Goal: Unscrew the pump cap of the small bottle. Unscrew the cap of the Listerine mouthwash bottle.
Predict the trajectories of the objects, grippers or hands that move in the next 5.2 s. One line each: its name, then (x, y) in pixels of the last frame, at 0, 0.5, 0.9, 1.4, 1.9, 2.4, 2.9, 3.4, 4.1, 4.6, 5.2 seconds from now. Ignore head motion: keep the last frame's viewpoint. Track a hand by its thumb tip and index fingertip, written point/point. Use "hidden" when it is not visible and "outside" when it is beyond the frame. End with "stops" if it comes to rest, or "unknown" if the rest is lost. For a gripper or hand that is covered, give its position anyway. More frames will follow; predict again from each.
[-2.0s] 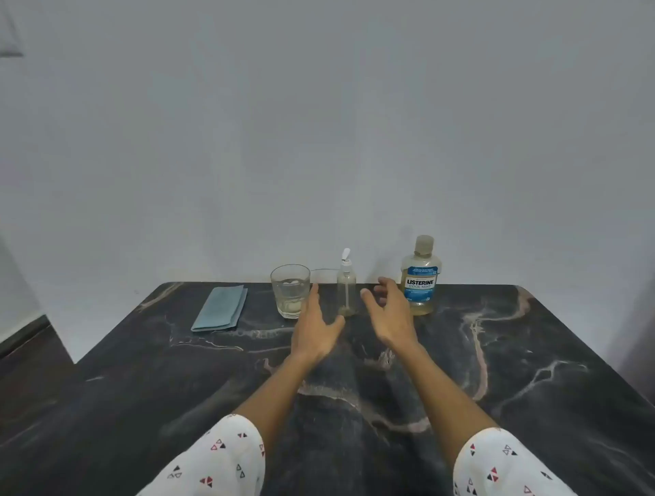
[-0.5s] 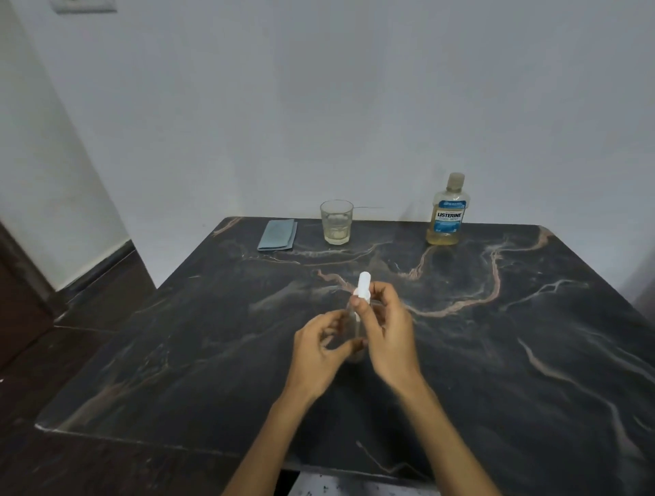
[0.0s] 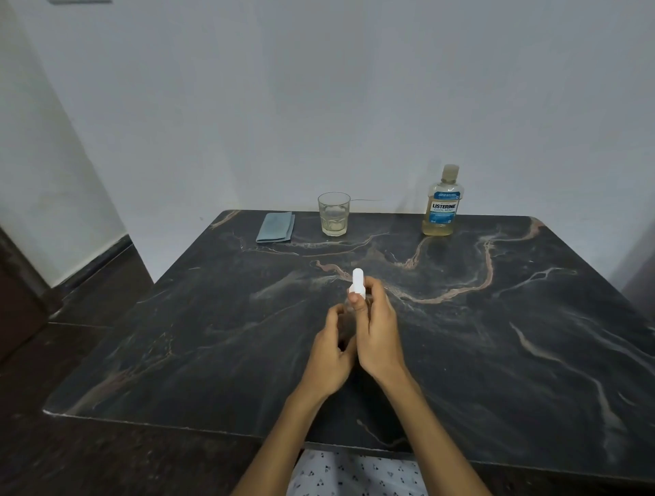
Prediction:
white pump cap with tube: (357, 287) (357, 288) (357, 289) (357, 290) (357, 290) (357, 289) (359, 287) (379, 248) (407, 180) (342, 278) (341, 296)
left hand: (362, 332)/(360, 304) (359, 335)/(355, 308) (363, 327)/(356, 310) (355, 320)/(365, 312) (370, 327)/(357, 307) (370, 328)/(359, 306) (371, 327)/(359, 307) (363, 335)/(357, 308) (366, 332)/(358, 311) stops
right hand: (353, 291)/(349, 287) (362, 289)/(347, 298) (362, 292)/(366, 295) (339, 304)/(352, 286) (362, 295)/(353, 292) (359, 295)/(351, 290) (357, 293)/(348, 287) (379, 253)/(363, 243) (409, 188)/(395, 167) (358, 280)/(345, 268) (352, 295)/(343, 286)

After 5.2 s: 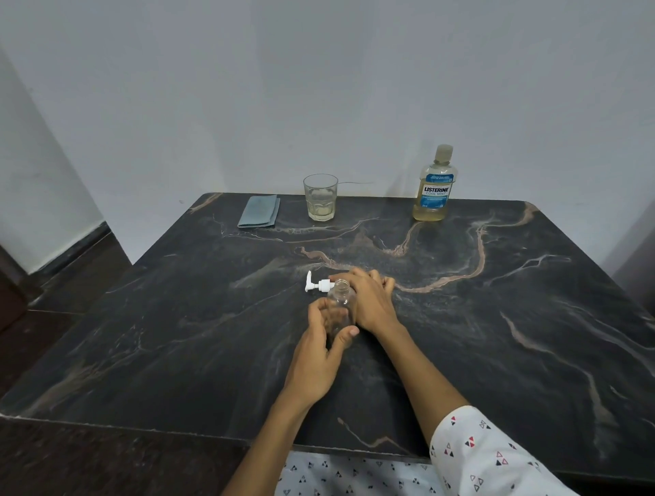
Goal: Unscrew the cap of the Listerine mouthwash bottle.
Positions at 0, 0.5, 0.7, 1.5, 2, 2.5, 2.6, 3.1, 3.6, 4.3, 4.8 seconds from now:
Listerine mouthwash bottle: (435, 191) (435, 191) (435, 191) (435, 191) (435, 191) (435, 191) (435, 191) (435, 191) (444, 194) (503, 249) (483, 318)
translucent mouthwash cap: (443, 153) (443, 153) (443, 153) (443, 153) (443, 153) (443, 153) (443, 153) (443, 153) (454, 156) (533, 179) (510, 257)
left hand: (355, 325)/(341, 297) (358, 326)/(340, 300) (357, 330)/(342, 304) (371, 340)/(332, 292) (480, 362)/(434, 302) (479, 230)/(428, 210) (469, 215)/(421, 202) (422, 212)/(400, 195) (433, 196)/(427, 185) (486, 253)/(484, 231) (466, 324)/(468, 302)
right hand: (337, 284)/(328, 274) (337, 287)/(330, 272) (341, 287)/(334, 268) (354, 274)/(350, 254) (466, 275)/(479, 248) (498, 242)/(508, 224) (494, 234)/(503, 217) (452, 212)/(460, 191) (446, 194)/(452, 185) (507, 253)/(509, 230) (486, 321)/(488, 295)

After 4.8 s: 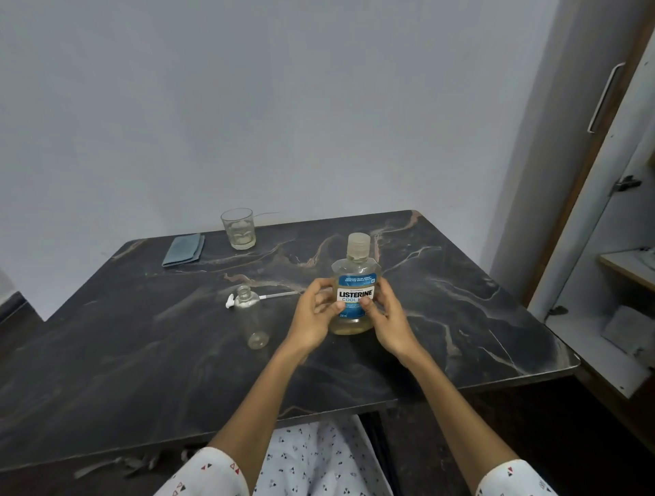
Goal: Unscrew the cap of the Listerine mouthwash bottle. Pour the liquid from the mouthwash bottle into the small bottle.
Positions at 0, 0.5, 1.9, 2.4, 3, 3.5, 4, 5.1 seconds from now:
Listerine mouthwash bottle: (355, 296) (352, 298) (338, 302) (333, 298) (329, 298) (329, 298) (336, 299) (338, 302)
translucent mouthwash cap: (358, 245) (352, 250) (333, 244) (335, 245) (334, 245) (335, 246) (348, 228) (393, 312)
left hand: (345, 303)/(342, 285) (343, 306)/(339, 284) (359, 313)/(343, 289) (360, 302)/(346, 285) (354, 297)/(345, 292) (353, 295)/(345, 289) (362, 304)/(346, 290) (359, 312)/(342, 295)
right hand: (360, 298)/(360, 279) (358, 300)/(359, 280) (324, 233)/(352, 211) (326, 240)/(341, 236) (327, 245)/(349, 225) (326, 245)/(346, 226) (349, 226)/(363, 217) (379, 322)/(400, 275)

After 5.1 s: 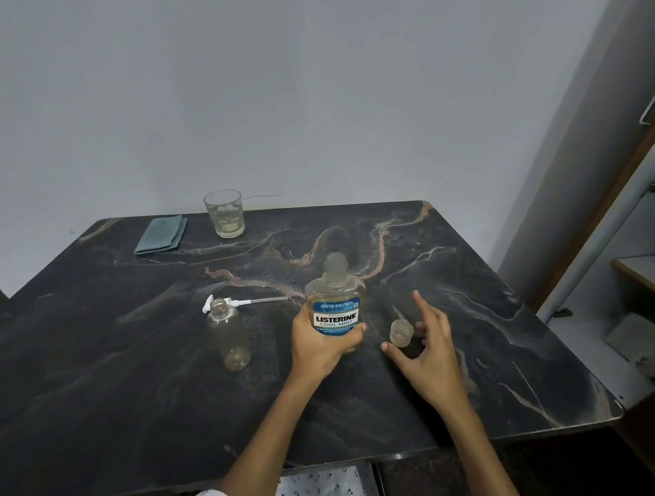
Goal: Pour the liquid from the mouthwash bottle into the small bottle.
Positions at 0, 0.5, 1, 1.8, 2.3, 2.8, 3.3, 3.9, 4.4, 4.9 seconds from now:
small clear plastic bottle: (229, 335) (229, 335) (229, 335) (233, 331) (268, 327) stops
Listerine mouthwash bottle: (336, 317) (336, 313) (336, 317) (337, 315) (339, 315) (326, 313) (332, 310) (332, 311) (334, 302) (334, 300)
left hand: (360, 331)/(341, 309) (352, 307)/(328, 293) (338, 351)/(316, 305) (263, 340)/(221, 304) (291, 342)/(265, 311) (290, 345)/(267, 316) (293, 344)/(267, 313) (299, 349)/(269, 310) stops
right hand: (384, 343)/(412, 290) (296, 312)/(365, 252) (299, 321)/(347, 275) (303, 324)/(353, 277) (302, 323)/(356, 278) (301, 326)/(337, 269) (316, 328)/(332, 267) (323, 331)/(327, 269) (330, 326)/(324, 261) (332, 325)/(321, 261)

